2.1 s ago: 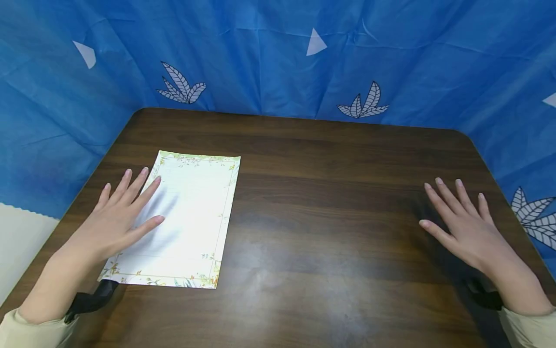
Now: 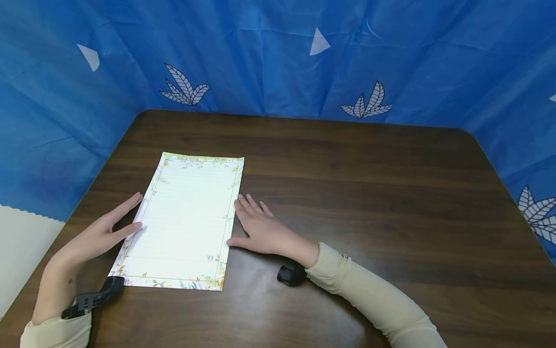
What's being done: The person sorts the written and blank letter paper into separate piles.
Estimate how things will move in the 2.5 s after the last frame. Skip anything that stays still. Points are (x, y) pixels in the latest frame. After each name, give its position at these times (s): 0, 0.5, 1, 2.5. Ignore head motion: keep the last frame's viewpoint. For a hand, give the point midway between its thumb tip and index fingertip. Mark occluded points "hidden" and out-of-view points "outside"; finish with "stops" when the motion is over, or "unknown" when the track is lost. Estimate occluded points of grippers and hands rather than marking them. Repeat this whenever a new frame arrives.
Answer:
floral-bordered letter paper sheet: (187, 215) (187, 215) (186, 212) (178, 202)
left hand: (136, 211) (137, 210) (132, 208) (120, 226)
right hand: (228, 223) (226, 225) (226, 226) (235, 199)

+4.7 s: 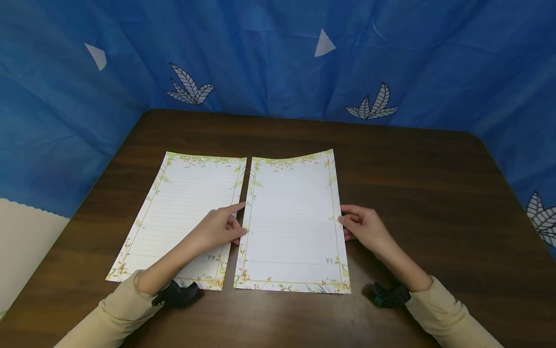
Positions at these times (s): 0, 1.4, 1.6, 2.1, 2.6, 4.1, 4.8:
left hand: (244, 218) (186, 195) (163, 194) (125, 202) (134, 210) (127, 209) (124, 229)
right hand: (340, 214) (325, 197) (305, 193) (257, 194) (231, 214) unknown

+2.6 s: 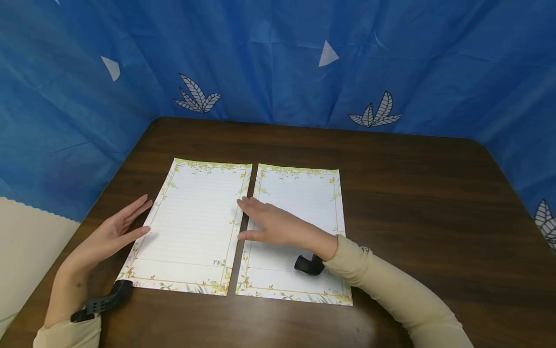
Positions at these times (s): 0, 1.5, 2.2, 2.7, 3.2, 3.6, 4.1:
floral-bordered letter paper sheet: (195, 220) (195, 219) (192, 214) (191, 214) (191, 211) (191, 207) (207, 197)
left hand: (142, 214) (135, 213) (132, 233) (131, 232) (132, 231) (130, 228) (145, 218)

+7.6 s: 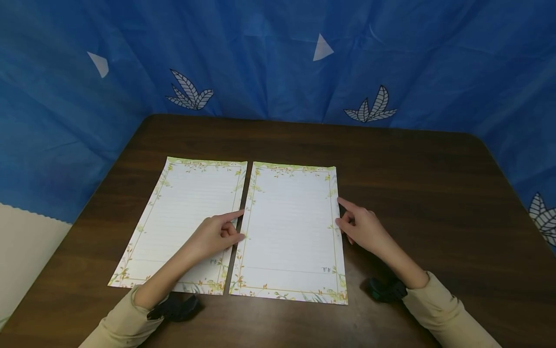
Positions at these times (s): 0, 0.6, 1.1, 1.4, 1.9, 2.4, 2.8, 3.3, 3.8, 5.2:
left hand: (242, 225) (242, 225) (238, 222) (198, 203) (134, 190) (142, 211) (144, 213) (145, 213) (141, 210) (135, 218)
right hand: (337, 210) (336, 209) (334, 212) (326, 206) (282, 177) (232, 194) (219, 212) (223, 221) unknown

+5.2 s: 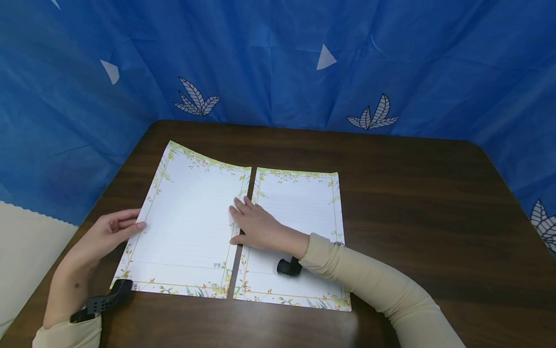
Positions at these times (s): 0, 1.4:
floral-bordered letter paper sheet: (193, 219) (193, 198)

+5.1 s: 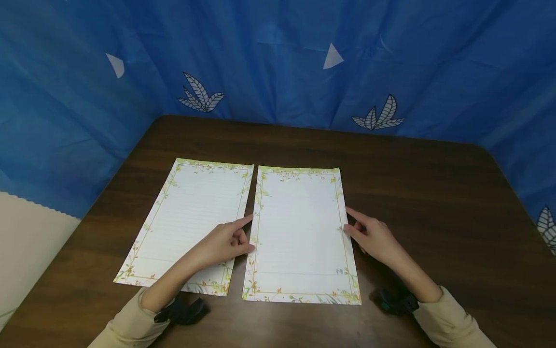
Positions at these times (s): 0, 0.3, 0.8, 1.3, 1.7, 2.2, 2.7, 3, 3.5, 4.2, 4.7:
left hand: (253, 233) (253, 232) (253, 232) (254, 231) (222, 212) (128, 198) (129, 207) (133, 208) stops
right hand: (346, 219) (345, 218) (346, 218) (346, 220) (348, 221) (339, 183) (254, 182) (225, 203) (220, 215) unknown

